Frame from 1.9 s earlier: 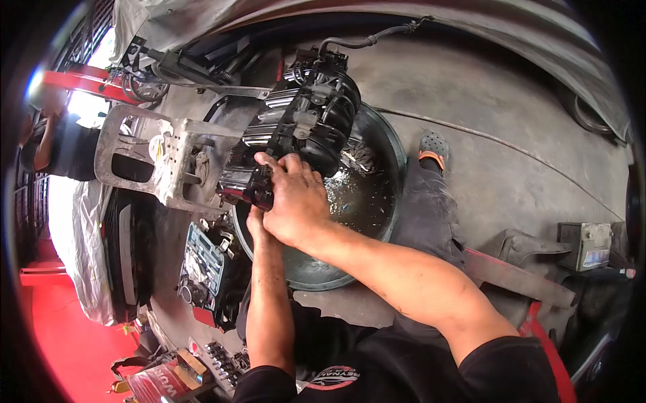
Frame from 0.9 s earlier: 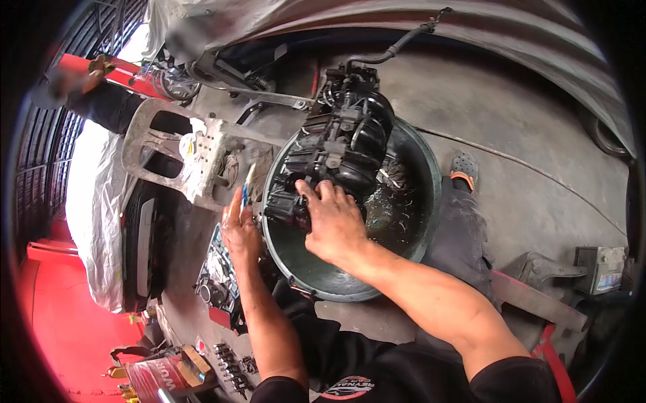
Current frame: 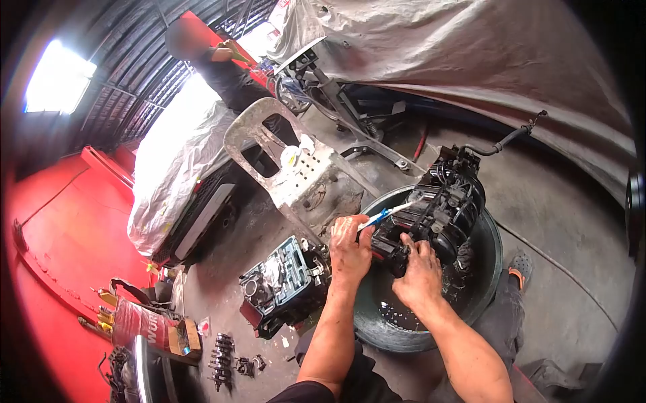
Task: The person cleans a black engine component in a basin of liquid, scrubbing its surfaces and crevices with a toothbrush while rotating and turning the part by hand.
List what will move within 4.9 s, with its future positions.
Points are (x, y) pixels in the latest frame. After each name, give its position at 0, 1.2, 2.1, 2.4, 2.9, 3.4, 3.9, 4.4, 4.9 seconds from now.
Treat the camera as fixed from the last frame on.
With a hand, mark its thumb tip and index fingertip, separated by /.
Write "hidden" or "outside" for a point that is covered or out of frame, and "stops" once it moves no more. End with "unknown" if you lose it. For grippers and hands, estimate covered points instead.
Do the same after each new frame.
black engine intake manifold: (439, 207) (442, 214) (438, 204) (452, 212) (444, 211) (442, 215) (430, 210) (435, 202) (434, 202)
blue and white toothbrush: (382, 216) (384, 216) (405, 201) (416, 205) (403, 202) (395, 206) (356, 202) (341, 209) (334, 214)
left hand: (371, 227)/(365, 220) (367, 232)/(367, 221) (383, 215)/(387, 208) (391, 221)/(397, 209) (378, 221)/(382, 209) (375, 225)/(378, 212) (350, 221)/(342, 215) (341, 228)/(336, 227) (341, 233)/(341, 233)
right hand: (403, 278)/(407, 236) (403, 281)/(407, 237) (402, 277)/(405, 236) (405, 279)/(410, 238) (407, 279)/(407, 237) (405, 278)/(406, 238) (404, 273)/(408, 233) (414, 262)/(424, 216) (417, 258)/(428, 212)

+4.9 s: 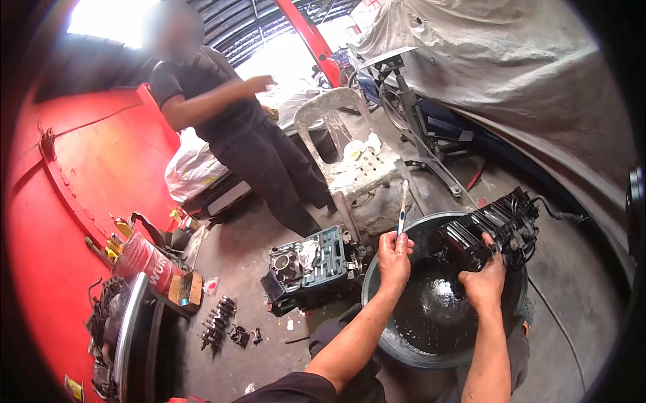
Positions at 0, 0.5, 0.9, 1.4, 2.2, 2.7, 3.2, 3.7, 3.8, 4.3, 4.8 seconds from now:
black engine intake manifold: (494, 229) (494, 232) (501, 240) (491, 240) (491, 235) (485, 237) (485, 236) (488, 234) (489, 234) (491, 234) (494, 237)
blue and white toothbrush: (402, 214) (429, 225) (426, 228) (424, 228) (433, 248) (420, 247) (420, 235) (410, 232) (418, 238) (435, 247) (425, 241)
left hand: (403, 233)/(402, 234) (424, 243)/(424, 246) (424, 247)/(424, 250) (423, 246)/(423, 250) (419, 263)/(417, 259) (410, 252)/(402, 248) (413, 232)/(395, 230) (403, 233)/(392, 240) (411, 240)/(400, 243) (426, 250)/(415, 251) (419, 245)/(401, 248)
right hand: (466, 275)/(486, 237) (465, 270)/(483, 236) (464, 279)/(483, 243) (461, 280)/(480, 244) (460, 272)/(483, 237) (453, 280)/(471, 245) (455, 283)/(473, 246) (455, 283)/(474, 244) (458, 282)/(477, 244) (462, 280)/(483, 242) (461, 277)/(481, 242)

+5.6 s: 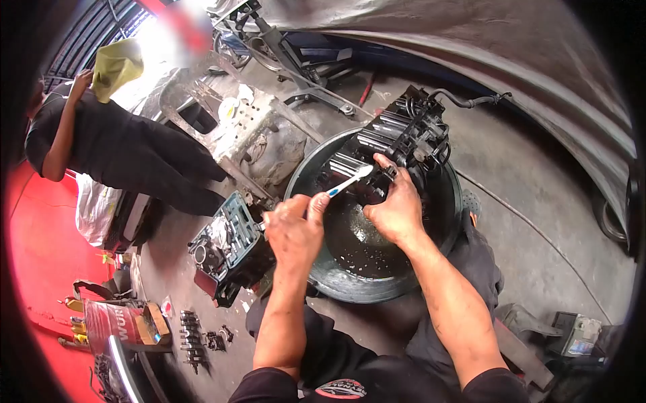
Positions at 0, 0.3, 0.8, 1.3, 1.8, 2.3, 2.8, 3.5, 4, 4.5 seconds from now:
blue and white toothbrush: (336, 189) (313, 184) (312, 183) (306, 182) (306, 184) (307, 183) (301, 184) (305, 191) (293, 189) (329, 196)
left hand: (324, 195)/(308, 208) (304, 192)/(294, 210) (302, 190)/(292, 211) (296, 188)/(287, 208) (296, 189)/(286, 207) (297, 189)/(287, 207) (293, 190)/(285, 210) (296, 196)/(298, 216) (285, 194)/(293, 213) (327, 205)/(343, 221)

